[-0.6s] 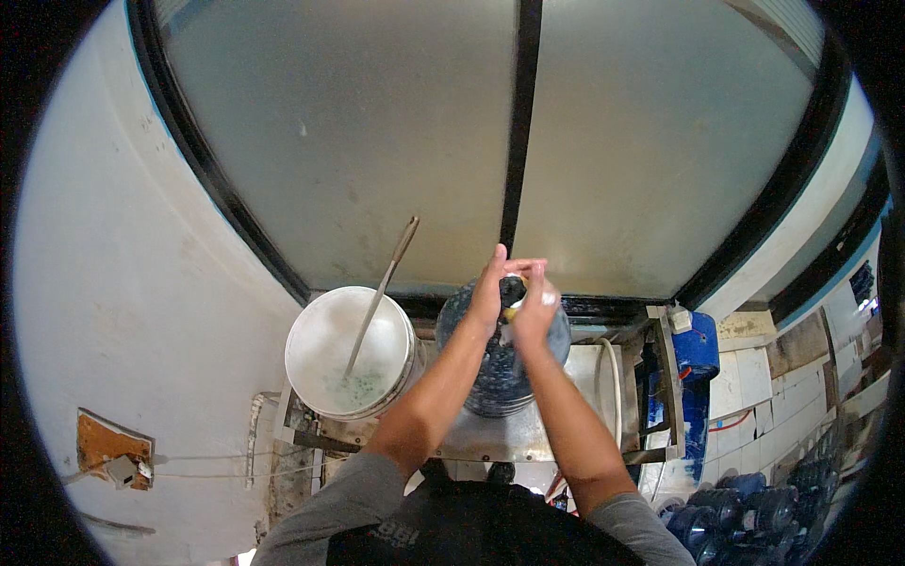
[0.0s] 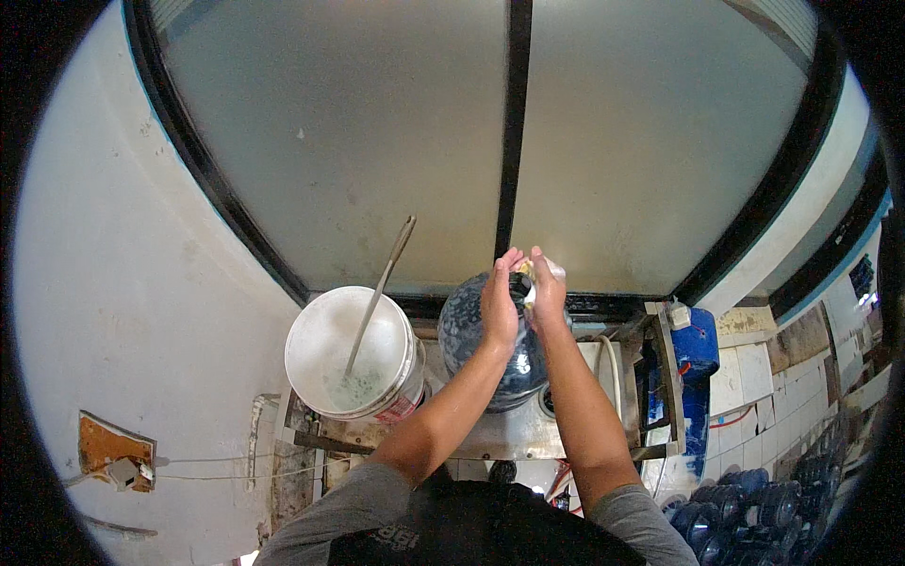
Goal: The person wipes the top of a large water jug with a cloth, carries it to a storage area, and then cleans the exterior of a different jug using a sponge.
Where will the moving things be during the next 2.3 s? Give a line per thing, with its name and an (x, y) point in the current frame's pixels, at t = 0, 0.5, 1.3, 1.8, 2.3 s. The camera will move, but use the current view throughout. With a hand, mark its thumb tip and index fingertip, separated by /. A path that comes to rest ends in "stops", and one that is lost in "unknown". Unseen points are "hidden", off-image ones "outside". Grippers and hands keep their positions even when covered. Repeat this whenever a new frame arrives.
yellow sponge: (529, 286) (545, 297) (569, 314) hidden hidden
left hand: (494, 259)/(517, 252) (528, 274)/(526, 260) (547, 289)/(539, 271) (549, 290)/(535, 275) (542, 315)/(510, 281)
right hand: (540, 252)/(518, 262) (544, 269)/(534, 264) (579, 313)/(571, 299) (574, 303)/(574, 295) (575, 301)/(580, 292)

